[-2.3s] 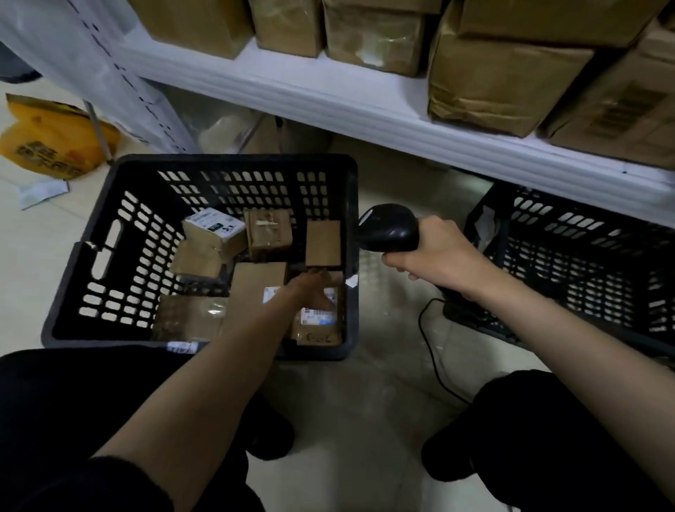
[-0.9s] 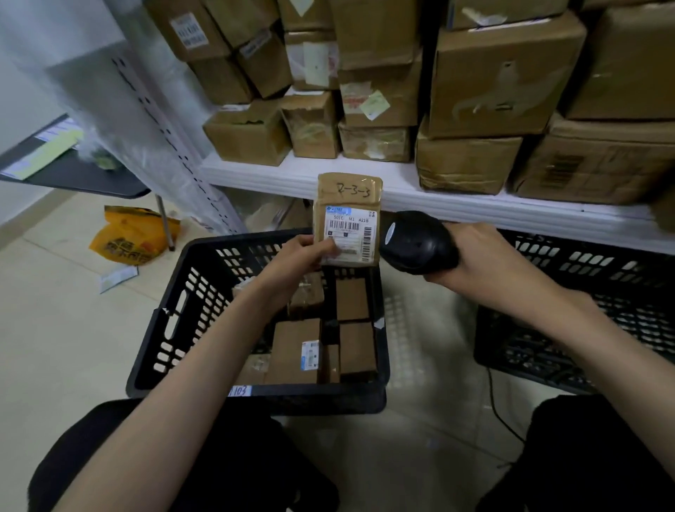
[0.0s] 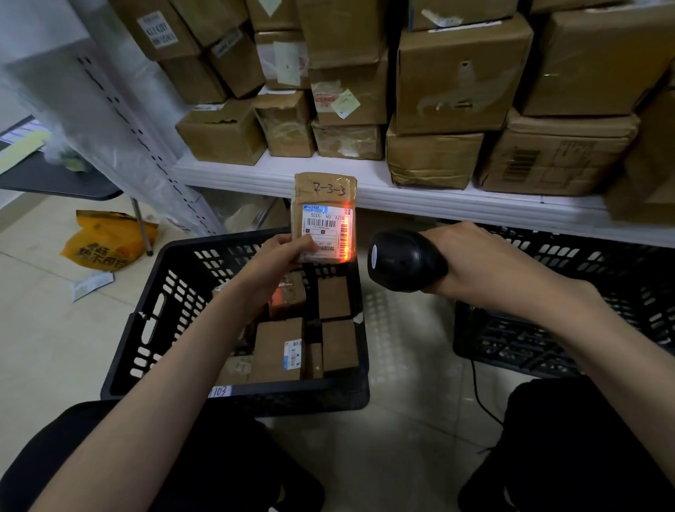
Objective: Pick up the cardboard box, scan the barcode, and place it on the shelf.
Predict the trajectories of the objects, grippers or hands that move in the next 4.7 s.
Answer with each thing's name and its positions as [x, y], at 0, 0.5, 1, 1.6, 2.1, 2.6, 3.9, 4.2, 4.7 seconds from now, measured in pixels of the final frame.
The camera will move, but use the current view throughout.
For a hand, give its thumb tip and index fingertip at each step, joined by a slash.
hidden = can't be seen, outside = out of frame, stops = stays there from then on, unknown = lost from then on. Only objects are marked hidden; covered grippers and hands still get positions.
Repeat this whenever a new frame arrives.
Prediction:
black barcode scanner: [406, 261] [426, 257] [591, 210] outside outside outside [286, 258] [289, 264] [294, 255]
taped cardboard box marked 2-3-3: [325, 217] [336, 220] [443, 169] outside outside outside hidden hidden hidden
cardboard box with white 070 label: [221, 291] [221, 291] [221, 291] [221, 291] [221, 291] [221, 291] [221, 291] [240, 289] [242, 290]
left hand: [319, 247]/[323, 244] [324, 260]/[329, 244] [429, 228]/[437, 217] outside outside outside [245, 302]/[220, 286] [255, 299]/[222, 281] [253, 312]/[218, 272]
right hand: [414, 284]/[413, 269] [438, 289]/[434, 269] [541, 250]/[550, 230] outside outside outside [282, 275]/[287, 276] [286, 280]/[288, 279] [286, 274]/[288, 272]

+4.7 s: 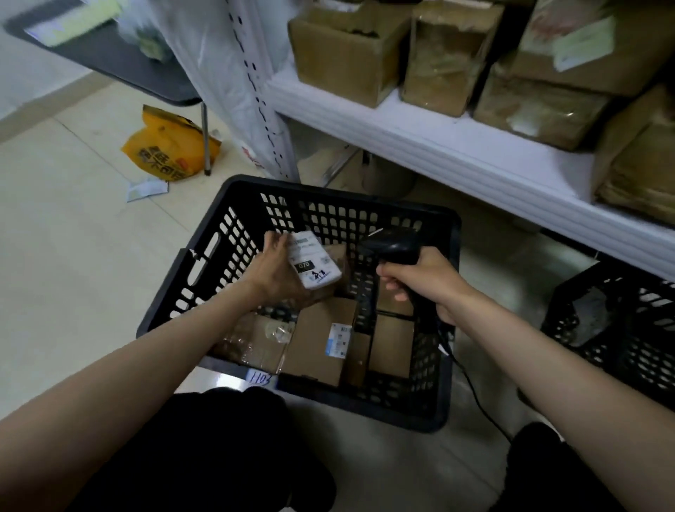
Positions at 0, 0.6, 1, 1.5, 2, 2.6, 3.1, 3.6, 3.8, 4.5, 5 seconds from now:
black barcode scanner: [392, 246] [531, 280] [605, 286] [613, 308] outside hidden hidden hidden outside [407, 248] [409, 243]
cardboard box with white 070 label: [312, 264] [443, 266] [466, 273] [454, 274] outside hidden hidden hidden hidden hidden hidden
left hand: [315, 290]/[286, 230] [435, 282]/[409, 231] [455, 291]/[417, 225] [446, 298]/[410, 225] [655, 272]/[585, 237] unknown
right hand: [376, 267]/[377, 264] [486, 300]/[488, 276] [552, 309]/[551, 317] [553, 327]/[563, 343] outside unknown

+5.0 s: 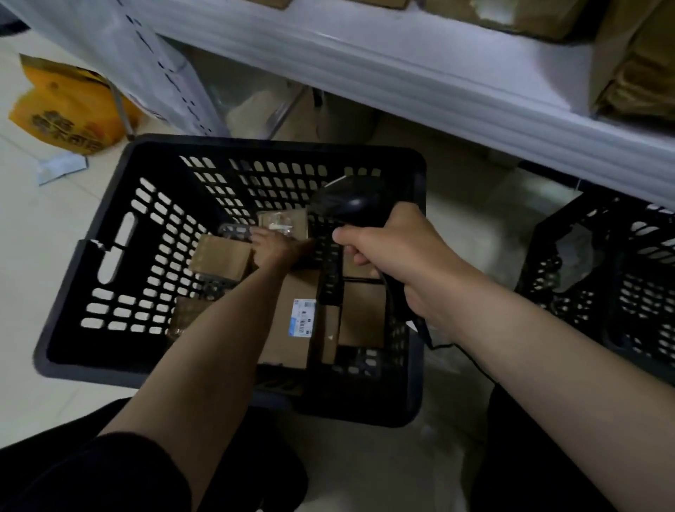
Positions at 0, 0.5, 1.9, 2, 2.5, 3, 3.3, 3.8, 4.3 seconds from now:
black barcode scanner: [356, 201] [400, 189] [507, 190] [501, 187] [455, 288] [461, 298] [466, 284] outside hidden
cardboard box marked 4-3-11: [283, 227] [282, 228] [396, 301] [384, 290] [278, 230] [280, 237] [285, 233] [506, 163] hidden
left hand: [311, 239]/[249, 226] [292, 229]/[251, 217] [370, 329]/[358, 299] [354, 319]/[340, 288] [272, 258]/[268, 241] [281, 267]/[265, 242] [279, 256]/[272, 234] [403, 183]/[419, 186] unknown
right hand: [332, 229]/[348, 222] [361, 225]/[365, 230] [454, 252]/[488, 192] [447, 251]/[477, 185] [446, 331]/[434, 268] [450, 337]/[437, 281] [459, 326]/[450, 271] [635, 363]/[657, 277] unknown

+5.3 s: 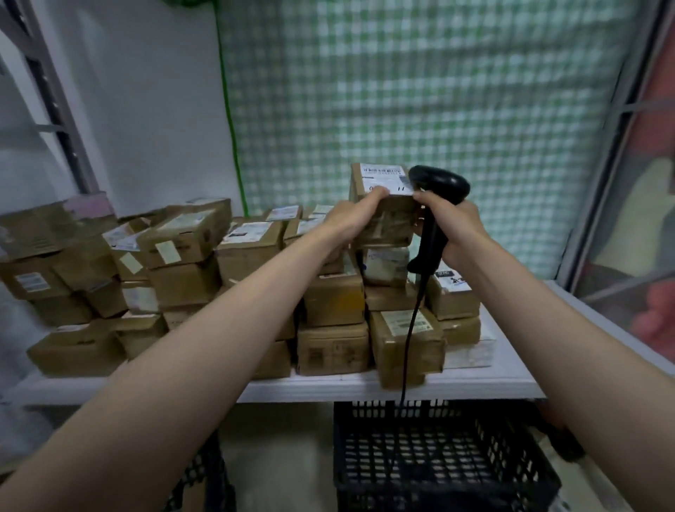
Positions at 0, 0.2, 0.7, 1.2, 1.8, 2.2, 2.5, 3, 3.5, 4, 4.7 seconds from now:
black barcode scanner: [438, 193] [429, 199] [426, 208] [373, 272] [167, 440] [147, 480] [150, 494] [144, 480] [141, 473] outside outside
cardboard box marked 4-3-11: [382, 203] [385, 208] [385, 219] [375, 236] hidden hidden hidden hidden hidden hidden hidden
left hand: [393, 183]/[381, 213] [394, 210]/[387, 221] [382, 227]/[366, 229] [333, 316]/[311, 291] [102, 506]/[80, 494] outside outside outside outside [54, 511]/[61, 495] [51, 511]/[65, 482]
right hand: [412, 197]/[414, 200] [407, 202]/[412, 206] [405, 212]/[409, 216] [353, 288]/[353, 291] [156, 472]/[159, 476] [139, 509]/[146, 507] outside outside/[135, 509] [143, 499]/[145, 488] [169, 495]/[140, 503] [178, 486]/[141, 501]

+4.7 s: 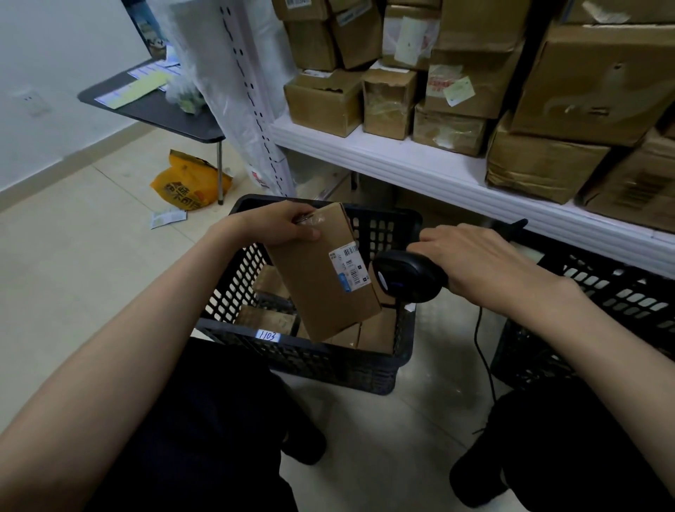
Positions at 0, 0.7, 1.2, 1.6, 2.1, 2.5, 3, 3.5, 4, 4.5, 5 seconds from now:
black barcode scanner: [407, 277] [505, 120] [502, 94] [496, 111] [431, 178] [409, 239] [414, 243] [420, 220] [436, 206] [428, 208] [412, 237]
flat cardboard box with small blue-white label: [324, 271] [321, 56] outside outside hidden hidden hidden hidden hidden hidden hidden
cardboard box with 032 label and red writing: [378, 331] [378, 331] [378, 331] [378, 331] [378, 331] [378, 331] [383, 329] [356, 268] [376, 210] [381, 219] [343, 194]
left hand: [320, 230]/[324, 214] [255, 56]/[260, 63] outside outside [337, 93]/[332, 117] [361, 277]/[352, 279] [396, 317]/[361, 300] [364, 266]/[331, 248] [379, 253]/[346, 202] [364, 230]/[359, 228] [339, 213]/[336, 209]
right hand: [434, 261]/[400, 257] [484, 164]/[495, 151] [481, 134]/[494, 123] [478, 149]/[491, 142] [431, 203]/[442, 199] [410, 262]/[416, 250] [416, 262]/[424, 255] [416, 243]/[424, 237] [408, 210]/[409, 208] [402, 235]/[414, 216] [403, 260]/[409, 262]

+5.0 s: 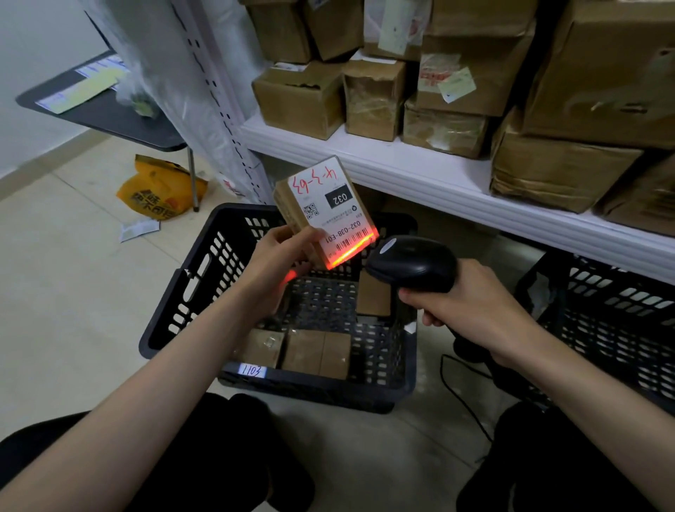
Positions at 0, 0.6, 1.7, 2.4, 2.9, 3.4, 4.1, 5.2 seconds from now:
black barcode scanner: [411, 264] [472, 221] outside [597, 191] [416, 259] [435, 260] [428, 242] [445, 235]
cardboard box with 032 label and red writing: [326, 213] [363, 164] hidden outside hidden hidden hidden hidden
cardboard box with black printed side: [373, 295] [373, 295] [373, 295] [373, 295] [373, 295] [376, 289] [345, 282] [359, 226]
left hand: [323, 234]/[319, 228] [346, 191]/[327, 185] outside [563, 34]/outside [358, 300]/[342, 280] [392, 305]/[366, 282] [356, 290]/[325, 284] [357, 249]/[335, 237]
right hand: [402, 292]/[409, 294] [448, 252]/[449, 238] outside [561, 246]/[561, 235] [415, 284]/[418, 281] [433, 280]/[439, 281] [417, 270]/[415, 264] [419, 269]/[415, 258]

